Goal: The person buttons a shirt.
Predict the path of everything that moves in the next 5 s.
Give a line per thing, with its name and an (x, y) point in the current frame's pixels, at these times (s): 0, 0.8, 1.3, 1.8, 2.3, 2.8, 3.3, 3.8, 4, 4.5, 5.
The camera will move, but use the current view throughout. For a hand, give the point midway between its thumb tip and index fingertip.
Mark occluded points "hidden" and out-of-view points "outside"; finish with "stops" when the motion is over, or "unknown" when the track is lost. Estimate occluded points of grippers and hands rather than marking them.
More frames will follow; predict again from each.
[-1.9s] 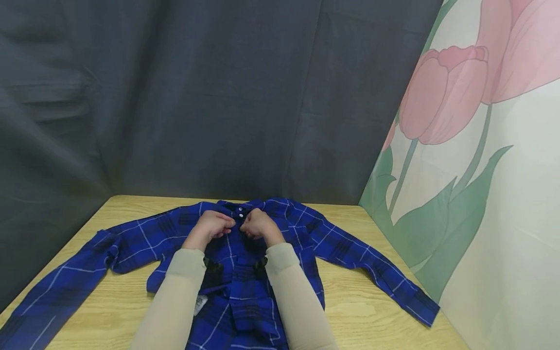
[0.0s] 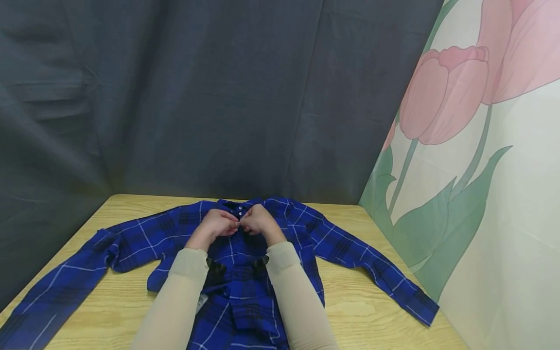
left hand: (244, 223) (244, 221) (247, 222) (246, 222) (245, 222) (244, 221) (244, 221) (241, 219) (241, 221) (242, 226) (245, 241)
right hand: (247, 225) (247, 224) (248, 223) (247, 223) (247, 222) (248, 223) (250, 224) (248, 221) (247, 222) (247, 224) (247, 250)

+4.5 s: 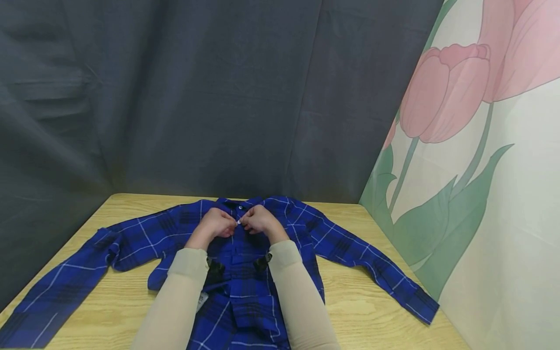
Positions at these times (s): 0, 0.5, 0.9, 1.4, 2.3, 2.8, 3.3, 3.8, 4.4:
left hand: (242, 225) (246, 240) (244, 229) (250, 254) (242, 236) (245, 235) stops
right hand: (247, 223) (248, 248) (257, 242) (263, 242) (259, 236) (254, 235) (257, 239) (256, 242) (251, 237)

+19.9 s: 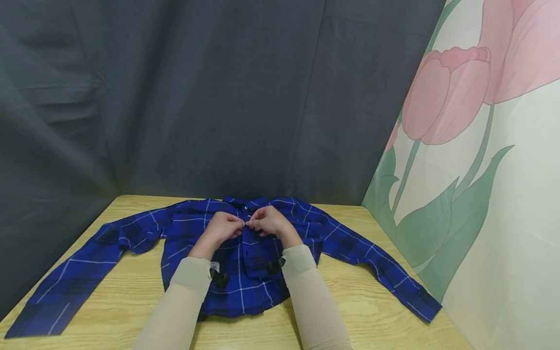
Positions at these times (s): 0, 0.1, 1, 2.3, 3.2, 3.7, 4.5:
left hand: (250, 225) (250, 226) (246, 248) (255, 261) (247, 240) (250, 240) (250, 230)
right hand: (256, 225) (256, 225) (253, 258) (270, 245) (258, 241) (256, 240) (254, 233)

